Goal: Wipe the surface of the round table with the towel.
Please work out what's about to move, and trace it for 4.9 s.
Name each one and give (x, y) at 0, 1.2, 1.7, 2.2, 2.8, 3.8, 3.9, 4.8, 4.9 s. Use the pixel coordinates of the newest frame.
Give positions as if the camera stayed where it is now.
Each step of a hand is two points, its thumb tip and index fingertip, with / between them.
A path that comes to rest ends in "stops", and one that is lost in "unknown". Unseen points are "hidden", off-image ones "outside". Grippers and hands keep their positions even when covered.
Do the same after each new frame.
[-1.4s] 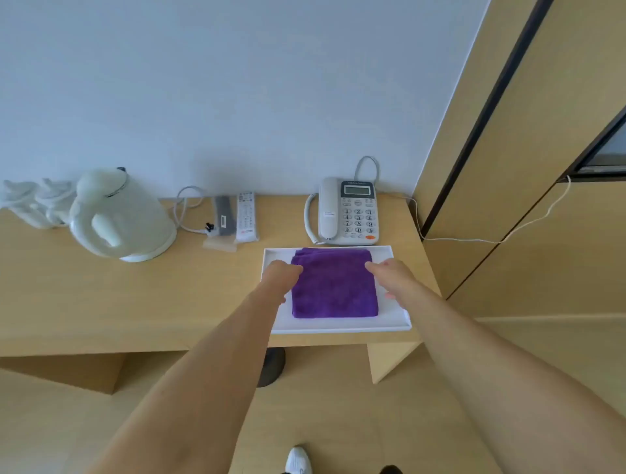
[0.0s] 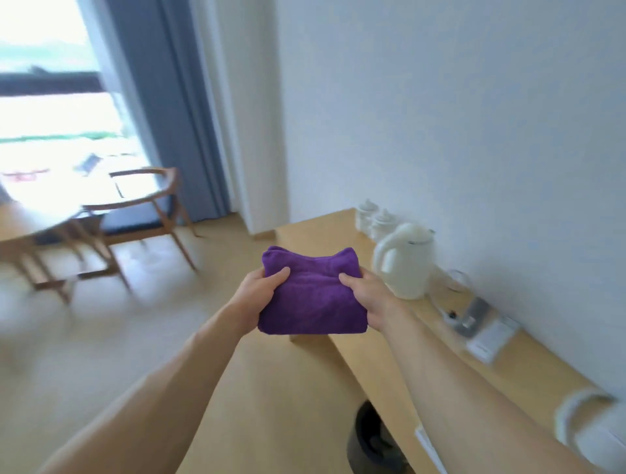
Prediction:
purple towel: (312, 293) outside outside outside outside outside (1, 198) (19, 226) (17, 228)
left hand: (290, 270)/(293, 272) outside outside outside outside outside outside (31, 223)/(28, 219) (29, 224)/(27, 219)
right hand: (340, 278)/(333, 271) outside outside outside outside (10, 190)/(1, 185) (15, 192)/(8, 187) (33, 219)/(34, 213) (37, 219)/(40, 214)

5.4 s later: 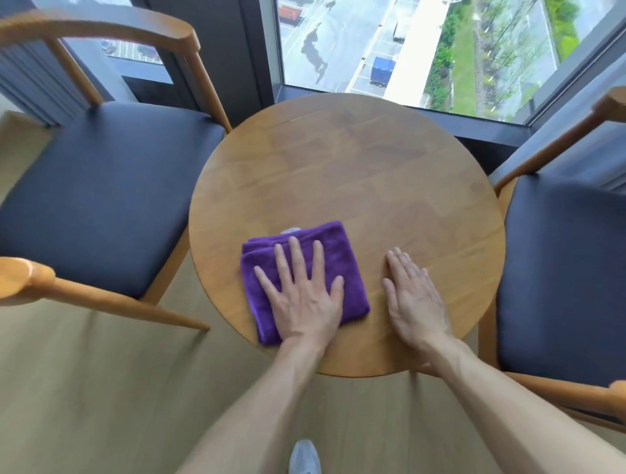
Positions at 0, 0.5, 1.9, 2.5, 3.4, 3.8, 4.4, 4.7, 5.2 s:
purple towel: (303, 282) (245, 270) (271, 245) (335, 178) (315, 126) (292, 118) (423, 124) (413, 128) (355, 147)
left hand: (337, 279)/(316, 246) (269, 277)/(264, 240) (288, 251)/(286, 216) (359, 181)/(348, 153) (280, 124)/(280, 106) (243, 144)/(238, 127) (286, 132)/(270, 114) (285, 130)/(269, 113) (310, 112)/(296, 110)
right hand: (388, 278)/(391, 250) (392, 277)/(393, 249) (371, 237)/(376, 215) (385, 174)/(387, 167) (313, 132)/(321, 102) (255, 132)/(257, 108) (387, 117)/(410, 99) (373, 126)/(392, 107) (319, 156)/(332, 130)

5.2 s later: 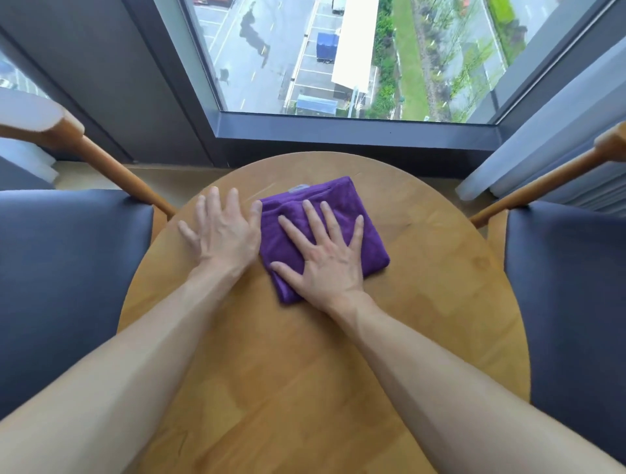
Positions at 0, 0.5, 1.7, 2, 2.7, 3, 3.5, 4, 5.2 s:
purple towel: (321, 238) (459, 291) (433, 395) (421, 416) (367, 375) (215, 309) (303, 464) outside (155, 314)
left hand: (254, 201)/(235, 192) (281, 224)/(260, 202) (428, 357)/(438, 322) (454, 473)/(461, 408) (393, 410)/(404, 364) (240, 332)/(240, 291) outside/(342, 444) outside (174, 323)/(154, 285)
right hand: (276, 261)/(287, 217) (403, 294)/(428, 256) (481, 394)/(486, 351) (484, 330)/(477, 306) (452, 328)/(460, 302) (425, 328)/(460, 302) (386, 383)/(380, 343) (392, 420)/(387, 378) (328, 365)/(330, 323)

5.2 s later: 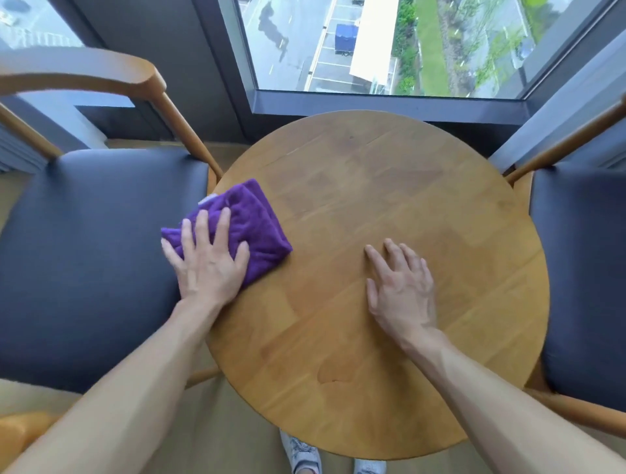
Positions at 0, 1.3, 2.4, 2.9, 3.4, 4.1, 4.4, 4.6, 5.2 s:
purple towel: (226, 237) (409, 141) (460, 187) (370, 265) (492, 300) (423, 370) (484, 366) (433, 398) (518, 320)
left hand: (241, 245)/(224, 216) (429, 148)/(427, 122) (324, 185)/(310, 161) (353, 206)/(351, 189) (383, 248)/(385, 229) (376, 267)/(374, 249) (381, 293)/(381, 267) (388, 297)/(381, 267) (429, 288)/(432, 232)
right hand: (370, 283)/(372, 249) (442, 155)/(445, 128) (429, 193)/(444, 157) (332, 285)/(341, 241) (456, 305)/(479, 267) (402, 401)/(402, 353) (446, 385)/(455, 339) (392, 432)/(403, 378) (505, 319)/(551, 303)

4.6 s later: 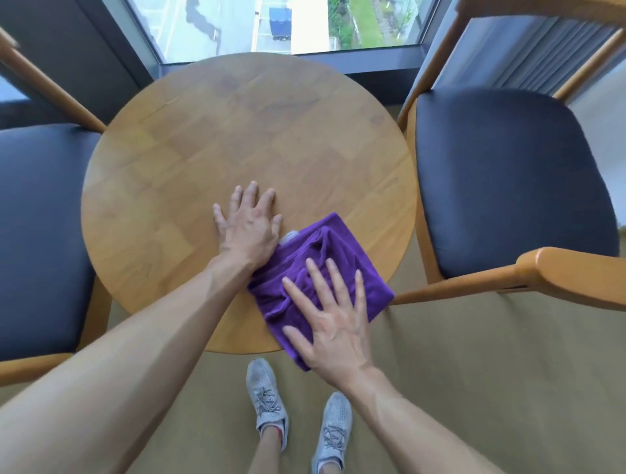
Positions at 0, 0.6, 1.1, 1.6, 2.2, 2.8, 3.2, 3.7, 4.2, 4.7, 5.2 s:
purple towel: (320, 287) (389, 212) (384, 134) (308, 75) (288, 77) (184, 82) (182, 87) (114, 152) (107, 220) (186, 320) (311, 325)
left hand: (277, 215)/(270, 191) (313, 201)/(312, 152) (315, 197)/(316, 147) (307, 96)/(297, 100) (322, 59)/(306, 70) (211, 49)/(196, 78) (205, 54)/(192, 77) (112, 118)/(107, 149) (81, 194)/(83, 227) (148, 304)/(158, 332) (278, 314)/(307, 343)
right hand: (288, 324)/(291, 276) (379, 214)/(413, 191) (383, 125)/(405, 110) (307, 65)/(317, 47) (324, 57)/(329, 45) (305, 71)/(313, 65) (244, 87)/(231, 79) (189, 138)/(179, 127) (179, 222)/(166, 205) (248, 323)/(239, 312) (336, 329)/(349, 356)

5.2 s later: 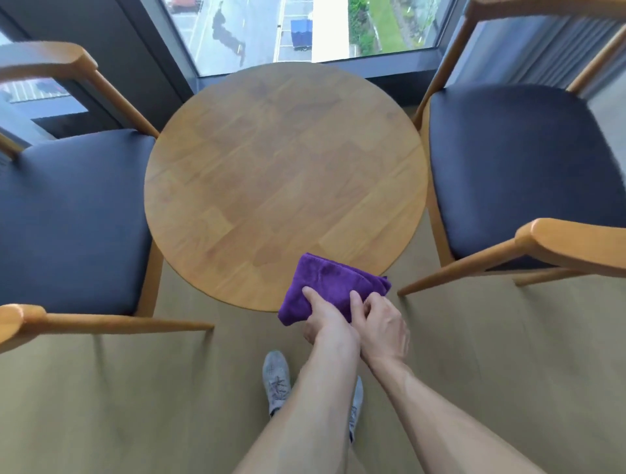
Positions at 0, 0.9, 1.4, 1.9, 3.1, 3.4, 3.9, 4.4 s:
purple towel: (333, 290) (382, 263) (386, 198) (321, 188) (306, 137) (341, 96) (234, 109) (226, 127)
left hand: (304, 280)/(329, 307) (300, 215)/(300, 192) (288, 214)/(296, 189) (272, 179)/(277, 166) (283, 89)/(280, 84) (242, 114)/(238, 105) (178, 122)/(180, 110) (259, 109)/(227, 99)
right hand: (355, 293)/(366, 317) (382, 237)/(409, 249) (357, 190)/(372, 166) (295, 195)/(309, 166) (282, 157)/(281, 131) (315, 99)/(328, 79) (206, 119)/(212, 92) (341, 107)/(335, 86)

